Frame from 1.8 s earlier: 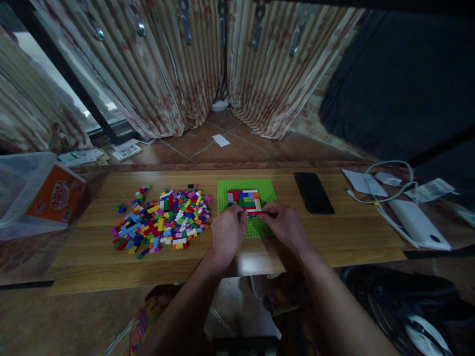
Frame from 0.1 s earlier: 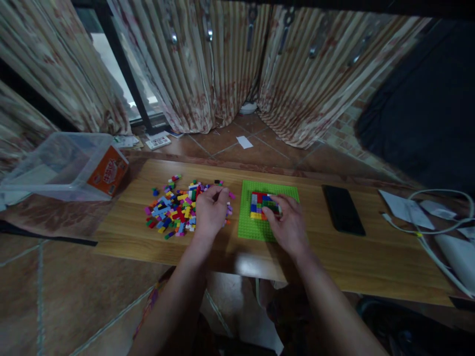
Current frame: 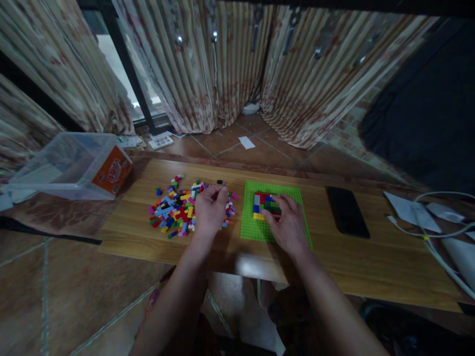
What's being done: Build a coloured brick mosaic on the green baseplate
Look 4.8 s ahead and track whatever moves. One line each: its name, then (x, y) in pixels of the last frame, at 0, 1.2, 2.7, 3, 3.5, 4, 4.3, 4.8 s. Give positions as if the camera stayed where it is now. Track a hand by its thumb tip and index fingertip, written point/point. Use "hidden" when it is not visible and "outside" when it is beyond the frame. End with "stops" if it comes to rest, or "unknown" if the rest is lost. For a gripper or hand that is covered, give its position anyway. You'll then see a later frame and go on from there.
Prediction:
small pink brick: hidden hidden (259, 207) (279, 199) (264, 204) (268, 201) (263, 204) (258, 208)
left hand: (227, 189)/(230, 195) (188, 181)/(189, 187) (245, 204)/(250, 203) (249, 208)/(255, 209) (251, 213)/(257, 210) stops
right hand: (265, 209)/(270, 198) (240, 199)/(237, 194) (263, 209)/(255, 206) (283, 199)/(277, 200) (268, 203)/(263, 205) (273, 199)/(267, 202) (267, 202)/(262, 203) (262, 206)/(258, 207)

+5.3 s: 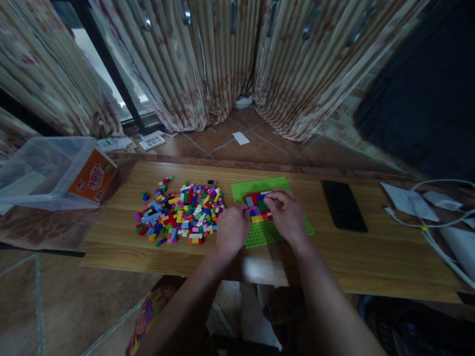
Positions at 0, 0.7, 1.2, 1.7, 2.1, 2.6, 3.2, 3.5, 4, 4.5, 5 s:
magenta brick: hidden hidden hidden hidden hidden (238, 199) (254, 209) stops
left hand: (246, 210)/(249, 214) (246, 206)/(247, 216) (249, 206)/(248, 214) (226, 197)/(230, 198) (207, 193)/(210, 192) (235, 200)/(239, 201) (247, 208)/(250, 215) (243, 209)/(248, 215) (248, 209)/(251, 213) stops
right hand: (266, 198)/(263, 199) (259, 201)/(262, 199) (254, 203)/(261, 199) (260, 198)/(262, 199) (270, 193)/(268, 196) (265, 197)/(259, 196) (258, 210)/(252, 213) (257, 211)/(253, 211) (257, 211)/(255, 210) (259, 207)/(258, 208) (256, 204)/(267, 195)

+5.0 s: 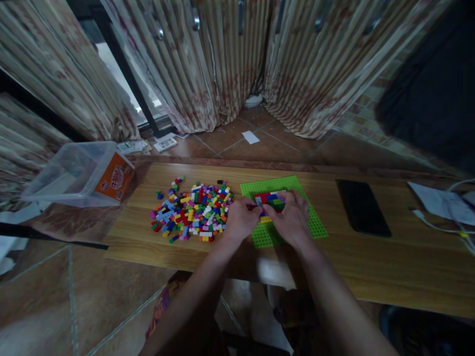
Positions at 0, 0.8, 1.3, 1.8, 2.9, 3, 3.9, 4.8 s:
small red brick: hidden hidden hidden hidden (220, 199) (221, 198) (275, 203) (267, 210)
left hand: (260, 209)/(260, 214) (260, 211)/(261, 213) (256, 208)/(258, 209) (197, 188)/(202, 194) (218, 196)/(221, 198) (221, 198)/(224, 198) (249, 211)/(255, 210) (261, 215)/(268, 213)
right hand: (266, 204)/(277, 195) (284, 194)/(286, 190) (274, 192)/(274, 189) (229, 208)/(226, 207) (224, 202)/(219, 202) (225, 203)/(220, 202) (278, 204)/(277, 204) (269, 208)/(270, 213)

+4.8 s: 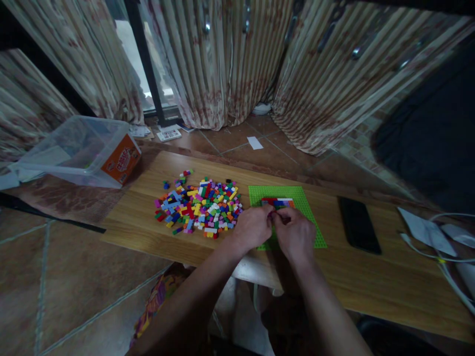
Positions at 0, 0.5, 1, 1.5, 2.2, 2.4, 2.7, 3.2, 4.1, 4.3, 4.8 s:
left hand: (268, 218)/(273, 217) (268, 218)/(273, 216) (268, 217)/(271, 216) (269, 217)/(273, 212) (245, 199)/(249, 193) (234, 192)/(238, 187) (202, 179)/(203, 173) (203, 182)/(206, 177) (221, 189)/(222, 185) stops
right hand: (276, 212)/(275, 218) (278, 213)/(274, 214) (276, 213)/(273, 214) (283, 211)/(280, 211) (278, 208)/(280, 215) (277, 208)/(280, 214) (279, 207)/(281, 214) (230, 218)/(229, 217) (231, 218)/(228, 216) (230, 218)/(228, 213) (245, 211)/(238, 210)

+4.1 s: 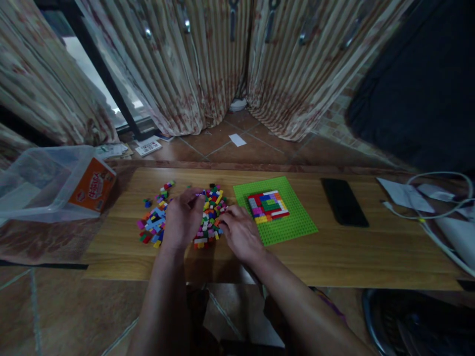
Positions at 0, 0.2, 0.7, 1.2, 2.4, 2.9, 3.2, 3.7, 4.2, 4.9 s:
left hand: (203, 197)/(205, 192) (202, 197)/(205, 192) (201, 197)/(203, 194) (200, 198)/(204, 194) (205, 201)/(209, 198) (205, 204)/(210, 202) (205, 205)/(211, 204) (206, 207)/(211, 206) stops
right hand: (221, 224)/(217, 222) (220, 224)/(217, 220) (233, 213)/(226, 215) (222, 233)/(218, 230) (260, 204)/(259, 206) stops

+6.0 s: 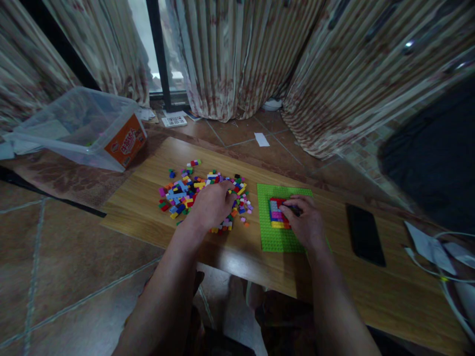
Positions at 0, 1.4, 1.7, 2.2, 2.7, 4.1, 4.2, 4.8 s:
small orange brick: hidden hidden (240, 209) (282, 209) (293, 217) (281, 220) (281, 219) hidden
left hand: (232, 195)/(234, 194) (220, 183)/(224, 183) (222, 184)/(226, 184) (253, 202)/(257, 201) (267, 219)/(271, 216) (275, 227)/(277, 227) (275, 227)/(277, 227) (242, 189)/(247, 187)
right hand: (282, 206)/(283, 206) (236, 216)/(230, 214) (239, 212)/(237, 212) (277, 211)/(281, 210) (294, 221)/(291, 218) (286, 218)/(281, 221) (285, 218)/(281, 221) (281, 213)/(275, 213)

